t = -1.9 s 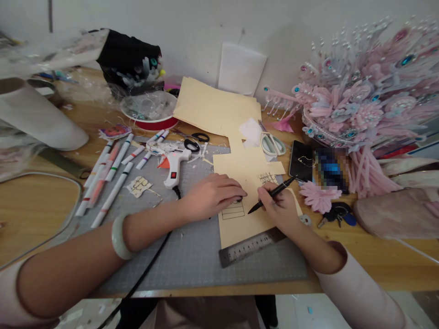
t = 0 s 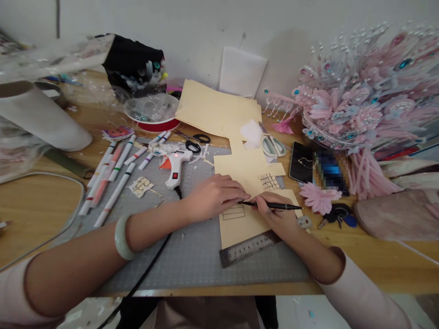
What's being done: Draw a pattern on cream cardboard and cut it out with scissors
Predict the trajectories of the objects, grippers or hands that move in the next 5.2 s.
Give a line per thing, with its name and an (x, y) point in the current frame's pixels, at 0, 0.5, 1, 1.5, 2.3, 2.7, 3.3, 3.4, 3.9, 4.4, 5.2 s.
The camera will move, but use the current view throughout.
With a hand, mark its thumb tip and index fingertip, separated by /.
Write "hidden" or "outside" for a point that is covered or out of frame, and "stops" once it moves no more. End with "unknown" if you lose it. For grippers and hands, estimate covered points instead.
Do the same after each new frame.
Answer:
black marker pen: (272, 206) (276, 200) (275, 201) (275, 202) (273, 202) (273, 202) (268, 220) (264, 225) (251, 235) (261, 220) (260, 220)
small black pen cap: (240, 202) (229, 193) (226, 201) (226, 204) stops
left hand: (243, 199)/(249, 200) (229, 187)/(234, 189) (226, 194)/(233, 198) (228, 198)/(236, 203) (227, 199)/(233, 203) (227, 200)/(234, 204) (228, 201)/(233, 208) stops
right hand: (257, 199)/(250, 206) (262, 193)/(254, 200) (260, 196)/(253, 204) (259, 196)/(253, 205) (257, 198)/(252, 205) (257, 197)/(251, 204) (250, 213)/(243, 216) (245, 221)/(237, 217) (235, 229)/(225, 222) (243, 216)/(234, 214) (243, 217)/(235, 218)

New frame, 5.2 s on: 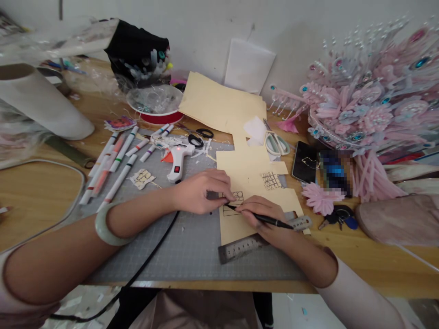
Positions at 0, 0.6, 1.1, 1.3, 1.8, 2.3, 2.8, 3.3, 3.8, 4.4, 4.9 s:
black marker pen: (261, 218) (222, 164) (217, 168) (218, 168) (216, 168) (213, 170) (213, 171) (227, 157) (273, 190) (272, 193) (273, 196)
left hand: (229, 198)/(234, 204) (218, 196)/(235, 202) (218, 197)/(235, 202) (225, 200)/(235, 202) (226, 199)/(236, 202) (226, 199)/(234, 204) (225, 200)/(235, 203) (226, 200)/(234, 203) (229, 198)/(235, 203) (232, 198)/(240, 199) (234, 199)/(241, 200)
right hand: (245, 213)/(237, 214) (212, 169)/(222, 176) (211, 178)/(220, 181) (211, 178)/(220, 182) (210, 179)/(220, 181) (208, 182)/(218, 184) (209, 180)/(219, 181) (216, 158)/(224, 168) (267, 179)/(267, 191) (262, 186)/(261, 199) (259, 190)/(259, 203)

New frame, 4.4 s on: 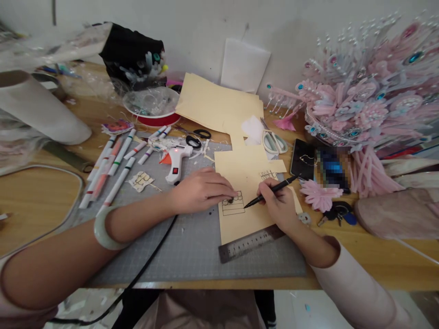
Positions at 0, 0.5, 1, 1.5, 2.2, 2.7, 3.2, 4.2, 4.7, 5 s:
black marker pen: (270, 192) (271, 195) (269, 199) (259, 222) (253, 230) (262, 216) (264, 213) (226, 166) (218, 170) (219, 169)
left hand: (231, 197)/(238, 199) (233, 199)/(240, 199) (233, 200)/(240, 200) (233, 198)/(240, 200) (232, 200)/(240, 201) (233, 200)/(239, 201) (234, 200)/(240, 201) (217, 194)/(239, 200) stops
right hand: (260, 185)/(259, 198) (257, 189)/(257, 202) (254, 194)/(255, 207) (242, 217)/(233, 212) (237, 218)/(231, 215) (246, 208)/(239, 210) (245, 205)/(241, 212) (215, 172)/(227, 179) (214, 179)/(223, 183) (215, 177)/(224, 180)

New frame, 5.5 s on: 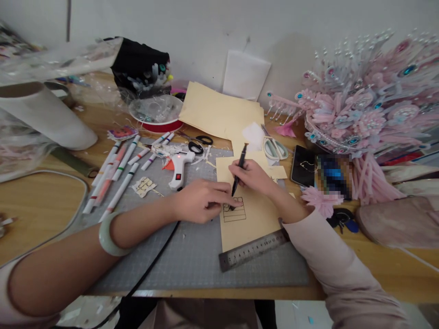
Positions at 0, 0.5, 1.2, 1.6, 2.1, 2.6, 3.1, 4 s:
black marker pen: (239, 169) (275, 197) (275, 202) (276, 204) (275, 206) (275, 224) (259, 239) (262, 237)
left hand: (220, 203)/(241, 208) (232, 204)/(238, 206) (237, 201)/(243, 201) (238, 202)/(244, 203) (238, 204)/(245, 205) (241, 206)/(246, 209) stops
right hand: (229, 167)/(238, 176) (263, 190)/(267, 203) (262, 196)/(267, 210) (261, 198)/(265, 213) (259, 200)/(264, 213) (256, 215)/(249, 220) (244, 224)/(239, 222) (247, 222)/(242, 223)

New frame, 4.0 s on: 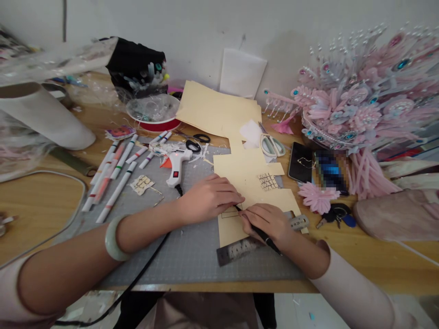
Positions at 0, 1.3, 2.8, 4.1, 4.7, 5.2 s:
black marker pen: (259, 231) (271, 181) (233, 173) (278, 199) (264, 225) (272, 203)
left hand: (238, 203)/(243, 202) (229, 199)/(244, 203) (222, 202)/(242, 203) (240, 200)/(247, 201) stops
right hand: (244, 218)/(239, 219) (264, 171)/(261, 184) (225, 175)/(235, 179) (263, 191)/(262, 206) (249, 214)/(242, 217) (256, 196)/(250, 203)

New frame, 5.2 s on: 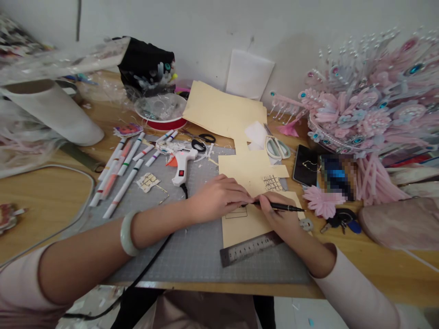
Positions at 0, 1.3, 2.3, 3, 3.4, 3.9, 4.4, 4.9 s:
black marker pen: (276, 206) (237, 174) (235, 172) (266, 184) (264, 189) (263, 189) (267, 214) (251, 238)
small black pen cap: (244, 205) (243, 205) (243, 204) (227, 197) (226, 201) (226, 204) (225, 206) (224, 208)
left hand: (246, 203)/(252, 205) (229, 202)/(251, 203) (231, 203)/(250, 204) (224, 193)/(232, 194) (224, 196)/(232, 198) (225, 199)/(234, 202) (227, 202)/(234, 209) (224, 202)/(230, 210)
right hand: (260, 198)/(254, 204) (225, 175)/(237, 182) (229, 177)/(239, 180) (257, 174)/(255, 187) (254, 181)/(250, 192) (252, 182)/(249, 193) (245, 208)/(243, 216) (231, 227)/(226, 226)

